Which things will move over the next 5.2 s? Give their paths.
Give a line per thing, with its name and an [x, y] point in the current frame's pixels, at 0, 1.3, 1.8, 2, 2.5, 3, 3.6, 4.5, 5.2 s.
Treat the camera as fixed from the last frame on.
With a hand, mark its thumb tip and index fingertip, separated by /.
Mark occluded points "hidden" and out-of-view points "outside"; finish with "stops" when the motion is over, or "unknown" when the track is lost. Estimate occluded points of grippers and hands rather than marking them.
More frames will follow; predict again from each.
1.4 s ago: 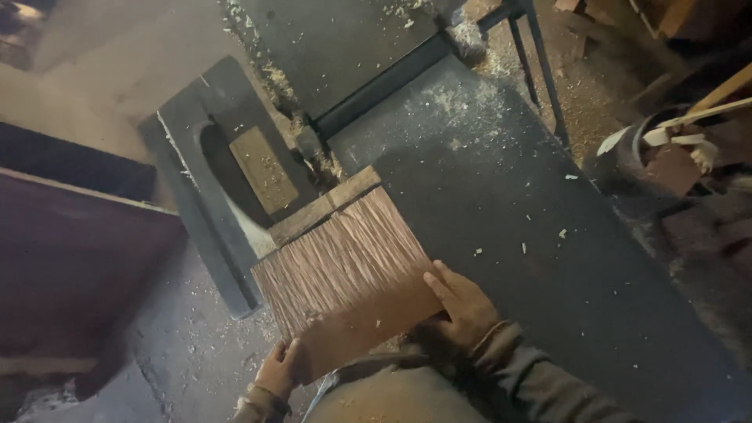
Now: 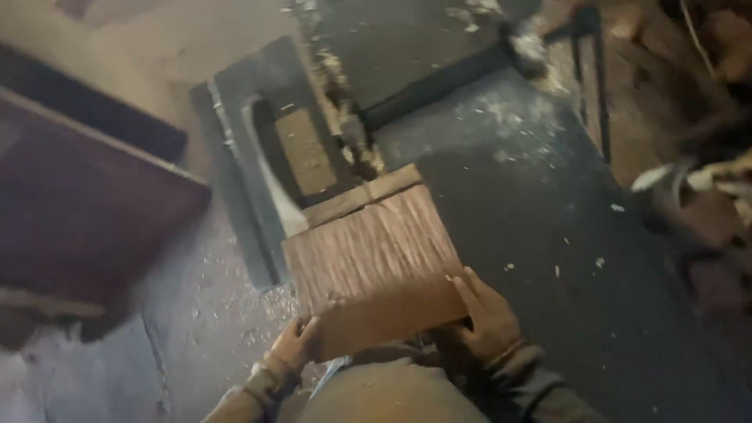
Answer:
wide grooved wooden board: [376, 273] [360, 282] [365, 278] [364, 276] [363, 276] [365, 276] [357, 267] [359, 261] [353, 287]
thin dark wood strip: [362, 196] [347, 198] [346, 188] [394, 168] [533, 261] [502, 290] stops
left hand: [317, 319]/[321, 324] [315, 317]/[314, 320] [316, 315]/[315, 315] [315, 315]/[313, 316] [306, 319]/[306, 320] [313, 316]/[314, 325] [303, 308]/[306, 314] [307, 306]/[305, 308] [314, 349]/[303, 336]
right hand: [447, 319]/[460, 280] [368, 194]/[358, 179] [371, 189]/[362, 177] [418, 174]/[414, 156] [547, 282]/[553, 259] [399, 340]/[373, 296] [395, 328]/[365, 286] [402, 321]/[366, 282] [412, 273]/[444, 229]

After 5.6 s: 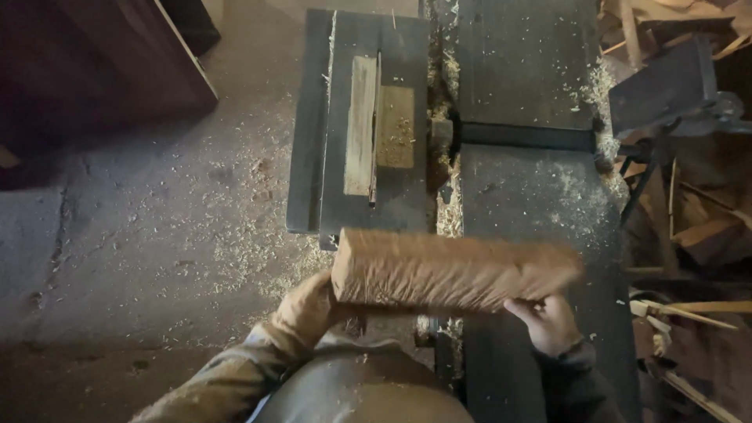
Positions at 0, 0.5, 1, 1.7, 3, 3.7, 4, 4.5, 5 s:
wide grooved wooden board: [449, 274] [445, 291] [436, 303] [422, 313] [416, 310] [414, 313] [433, 314] [434, 283] [425, 275]
left hand: [356, 300]/[352, 286] [336, 265]/[340, 247] [332, 264]/[337, 245] [331, 266]/[335, 251] [331, 274]/[335, 253] [331, 275]/[335, 255] [336, 306]/[334, 283] [352, 325]/[346, 309] [349, 319]/[335, 310]
right hand: [507, 300]/[506, 290] [521, 308]/[514, 289] [519, 334]/[513, 298] [538, 337]/[534, 307] [502, 333]/[502, 307] [507, 328]/[498, 307] [503, 322]/[510, 293] [501, 306]/[517, 284] [487, 290]/[508, 268]

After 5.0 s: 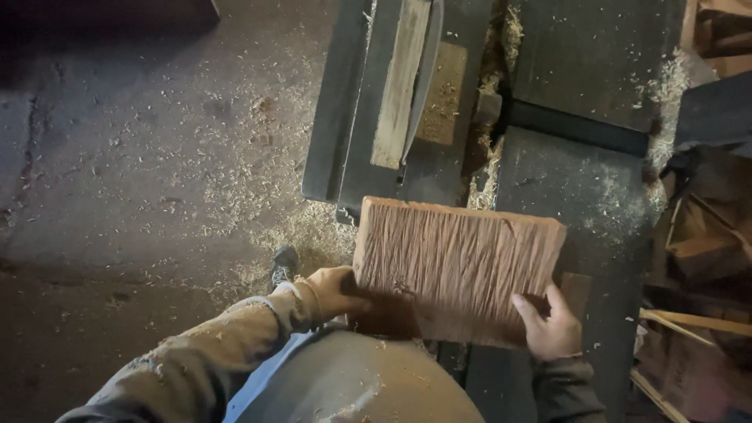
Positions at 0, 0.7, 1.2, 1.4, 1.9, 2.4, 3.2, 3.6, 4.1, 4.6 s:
wide grooved wooden board: [454, 271] [439, 259] [435, 244] [436, 241] [438, 232] [440, 230] [451, 240] [447, 248] [446, 242] [446, 236]
left hand: [367, 308]/[351, 295] [369, 283]/[356, 277] [367, 266]/[348, 265] [366, 261]/[354, 256] [370, 247]/[356, 251] [370, 244]/[356, 247] [365, 299]/[372, 243] [358, 281]/[370, 249] [360, 276]/[370, 245] [352, 270]/[370, 237]
right hand: [517, 298]/[540, 276] [470, 341]/[490, 292] [465, 322]/[484, 279] [466, 316]/[486, 275] [468, 310]/[487, 269] [464, 307]/[491, 263] [425, 305]/[438, 248] [417, 309]/[432, 250] [417, 306]/[431, 246] [420, 302]/[432, 240]

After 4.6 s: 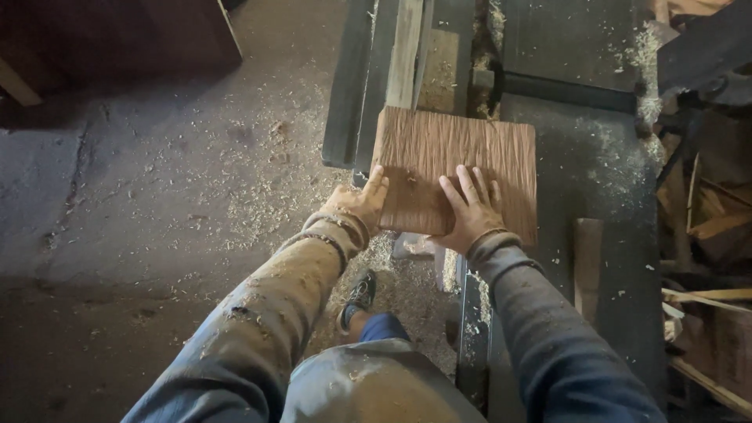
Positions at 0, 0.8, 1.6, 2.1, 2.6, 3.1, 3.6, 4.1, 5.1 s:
wide grooved wooden board: [455, 175] [456, 158] [456, 141] [457, 132] [457, 123] [456, 114] [458, 107] [458, 101] [459, 91]
left hand: [371, 218]/[385, 185] [370, 216]/[387, 169] [373, 196]/[389, 151] [375, 182]/[389, 145] [372, 176]/[387, 141] [379, 149]/[393, 128] [380, 167]/[393, 123] [376, 156]/[396, 112] [379, 145]/[398, 106]
right hand: [436, 244]/[442, 179] [436, 226]/[442, 162] [438, 209]/[443, 145] [439, 202]/[444, 137] [440, 195]/[444, 128] [437, 186]/[445, 120] [441, 179]/[446, 115] [442, 174]/[448, 109] [442, 165]/[450, 98]

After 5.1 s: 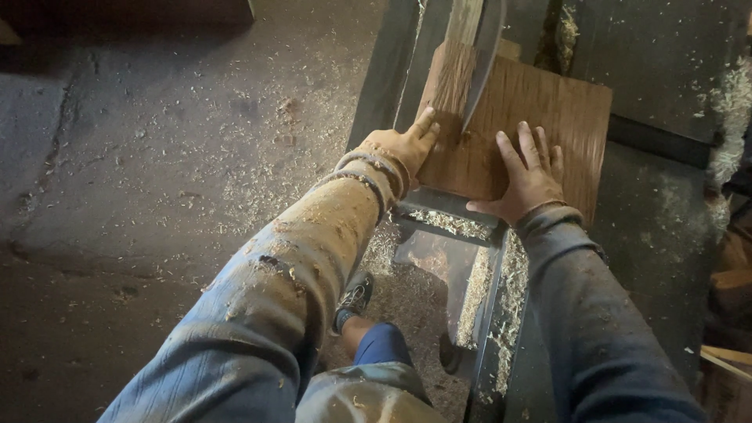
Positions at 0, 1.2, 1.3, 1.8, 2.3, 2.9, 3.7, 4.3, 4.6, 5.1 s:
wide grooved wooden board: [515, 130] [519, 122] [517, 119] [517, 114] [516, 110] [517, 103] [519, 102] [527, 103] [529, 104] [530, 95]
left hand: [405, 180]/[435, 135] [410, 147]/[441, 126] [411, 145]/[444, 122] [412, 158]/[437, 122] [418, 135]/[444, 114] [421, 126]/[446, 109] [426, 127]/[447, 105] [417, 147]/[445, 101] [425, 128]/[450, 94] [418, 136]/[446, 94]
right hand: [477, 212]/[500, 135] [477, 203]/[503, 126] [477, 201]/[502, 124] [479, 197]/[503, 120] [478, 191]/[503, 114] [478, 187]/[505, 109] [481, 180]/[507, 101] [484, 176]/[511, 96] stops

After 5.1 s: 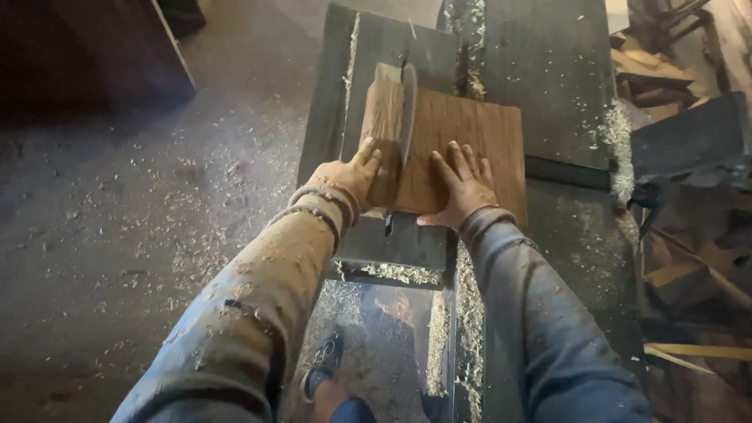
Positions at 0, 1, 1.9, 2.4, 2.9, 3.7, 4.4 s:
wide grooved wooden board: [451, 155] [461, 150] [461, 165] [453, 162] [458, 193] [474, 313] [493, 366]
narrow grooved wood offcut: hidden [382, 135] [363, 172] stops
left hand: [359, 201]/[379, 160] [360, 182]/[376, 147] [335, 250]/[346, 199] unknown
right hand: [421, 226]/[434, 154] [421, 219]/[434, 149] [437, 183]/[441, 158] [436, 176]/[430, 96] [436, 206]/[434, 129] [450, 321]/[467, 242] [487, 352]/[521, 303]

